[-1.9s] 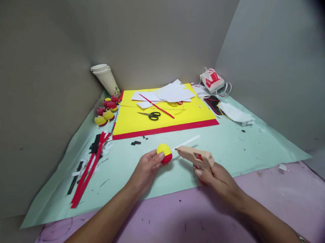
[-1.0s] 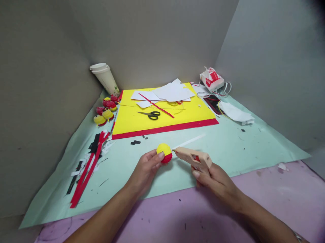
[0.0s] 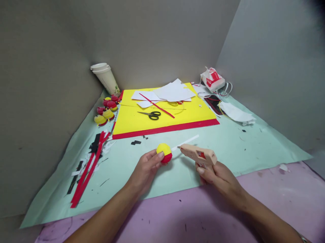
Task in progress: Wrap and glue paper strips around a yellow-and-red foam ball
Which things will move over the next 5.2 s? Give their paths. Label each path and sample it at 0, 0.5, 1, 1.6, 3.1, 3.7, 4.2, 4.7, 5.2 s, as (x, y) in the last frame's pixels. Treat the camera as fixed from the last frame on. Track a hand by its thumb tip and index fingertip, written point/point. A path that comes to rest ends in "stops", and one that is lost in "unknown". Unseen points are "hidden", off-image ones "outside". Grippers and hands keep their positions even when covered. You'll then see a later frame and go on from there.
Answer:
yellow-and-red ball: (164, 153) (164, 153) (164, 153) (164, 152) (165, 153) (162, 152) (158, 149) (157, 149) (155, 148)
beige hot glue gun: (201, 155) (201, 155) (201, 155) (203, 153) (196, 160) (246, 155) (244, 145) (238, 147) (238, 147)
white paper strip: (187, 142) (187, 141) (187, 141) (187, 141) (190, 142) (185, 140) (181, 136) stops
left hand: (165, 153)/(169, 157) (164, 153)/(169, 156) (164, 153)/(170, 155) (164, 153)/(169, 157) (165, 154)/(172, 153) (162, 152)/(166, 154) (159, 149)/(163, 151) (157, 150)/(162, 151) (155, 148)/(161, 145)
right hand: (198, 167)/(191, 163) (197, 168)/(190, 163) (197, 168)/(190, 164) (199, 165)/(200, 173) (193, 172)/(184, 163) (229, 164)/(225, 157) (245, 151)/(246, 148) (186, 138)/(181, 141) (173, 137)/(171, 144)

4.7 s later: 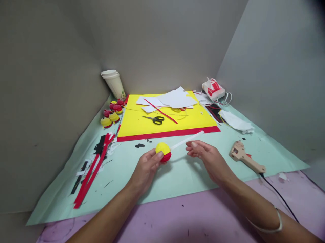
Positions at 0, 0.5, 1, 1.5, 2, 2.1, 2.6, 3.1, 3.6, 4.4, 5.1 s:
yellow-and-red ball: (163, 152) (160, 151) (162, 152) (161, 153) (152, 146) (150, 145) (149, 145) (154, 148) (163, 153) (165, 155) (166, 157)
black-handled scissors: (154, 119) (154, 119) (154, 119) (154, 119) (154, 119) (154, 119) (156, 117) (201, 172) (194, 178) stops
white paper strip: (187, 140) (187, 139) (189, 140) (187, 139) (172, 130) (170, 129) (168, 128) (175, 132) (187, 139) (189, 142) (190, 144)
left hand: (163, 153)/(168, 154) (161, 151)/(166, 148) (159, 154)/(165, 148) (158, 155)/(164, 151) (151, 146)/(154, 146) (150, 145)/(153, 146) (147, 144)/(150, 145) (153, 147)/(157, 148) (162, 153)/(167, 156) (165, 156)/(169, 159) (166, 156)/(170, 159)
right hand: (190, 143)/(185, 146) (178, 141)/(176, 148) (179, 142)/(175, 149) (179, 141)/(175, 150) (173, 123)/(168, 122) (166, 121)/(162, 121) (161, 119)/(157, 115) (206, 175)/(195, 168) (193, 186)/(186, 173) (192, 183)/(184, 173) (192, 184)/(186, 175)

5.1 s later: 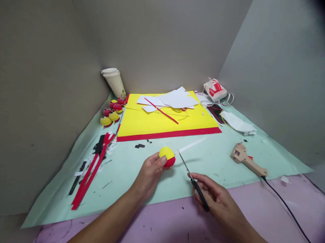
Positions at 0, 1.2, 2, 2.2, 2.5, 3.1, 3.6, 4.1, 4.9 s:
yellow-and-red ball: (167, 157) (162, 153) (160, 150) (168, 148) (180, 150) (162, 150) (163, 157) (164, 159) (166, 159)
black-handled scissors: (194, 182) (212, 181) (186, 193) (185, 193) (185, 194) (198, 181) (188, 187) (190, 182) (192, 174)
white paper strip: (191, 145) (197, 150) (181, 160) (179, 161) (172, 167) (174, 150) stops
left hand: (167, 156)/(171, 160) (158, 153)/(164, 152) (156, 150)/(165, 147) (166, 149)/(174, 146) (182, 151)/(188, 150) (156, 148)/(166, 146) (157, 157)/(169, 154) (157, 158)/(169, 157) (162, 160)/(171, 158)
right hand: (193, 186)/(187, 177) (207, 182)/(202, 175) (183, 193)/(179, 198) (180, 197)/(178, 200) (181, 200)/(179, 202) (198, 186)/(188, 177) (188, 199)/(178, 189) unknown

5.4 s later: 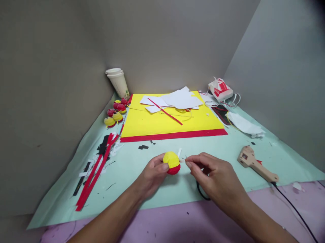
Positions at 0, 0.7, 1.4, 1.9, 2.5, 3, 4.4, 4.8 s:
yellow-and-red ball: (172, 163) (172, 164) (172, 164) (173, 163) (171, 160) (172, 161) (166, 154) (168, 158)
left hand: (169, 165)/(177, 161) (169, 165)/(179, 162) (170, 167)/(178, 162) (172, 169)/(177, 160) (172, 166)/(173, 154) (175, 173)/(173, 152) (172, 159)/(165, 150) (173, 163)/(165, 151)
right hand: (191, 164)/(185, 165) (191, 166)/(184, 169) (189, 169)/(182, 172) (187, 168)/(181, 169) (182, 176)/(177, 163) (191, 161)/(185, 160) (186, 162)/(178, 155) (173, 164)/(172, 146)

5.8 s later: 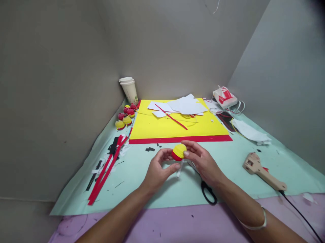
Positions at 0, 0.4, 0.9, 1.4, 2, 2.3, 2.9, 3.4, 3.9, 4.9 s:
yellow-and-red ball: (179, 153) (178, 154) (177, 158) (178, 166) (179, 161) stops
left hand: (180, 164)/(174, 152) (178, 161)/(173, 152) (176, 165)/(176, 151) (174, 167)/(174, 158) (179, 170)/(179, 156) (179, 167)/(178, 155) (180, 167)/(179, 158) (180, 168)/(179, 158) (182, 169)/(180, 155) (181, 169)/(180, 156)
right hand: (185, 153)/(182, 144) (180, 159)/(178, 143) (182, 167)/(176, 145) (183, 174)/(181, 154) (181, 172)/(179, 156) (180, 169)/(178, 155) (181, 164)/(177, 154) (181, 162)/(176, 155) stops

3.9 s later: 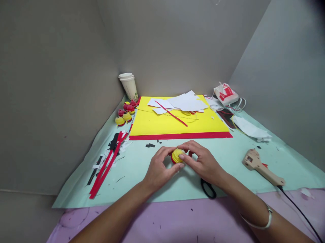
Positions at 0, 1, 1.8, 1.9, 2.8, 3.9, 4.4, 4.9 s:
yellow-and-red ball: (178, 157) (178, 157) (179, 157) (179, 157) (170, 147) (170, 146) (172, 146) (179, 151)
left hand: (182, 165)/(180, 151) (181, 165)/(180, 151) (183, 165)/(181, 152) (183, 165)/(182, 152) (168, 147)/(173, 146) (165, 146)/(171, 147) (169, 148)/(172, 143) (181, 160)/(174, 146)
right hand: (181, 156)/(176, 150) (181, 156)/(176, 150) (182, 155)/(177, 150) (182, 156)/(177, 149) (184, 148)/(183, 153) (181, 156)/(176, 147) (180, 159)/(177, 147) (181, 153)/(179, 144)

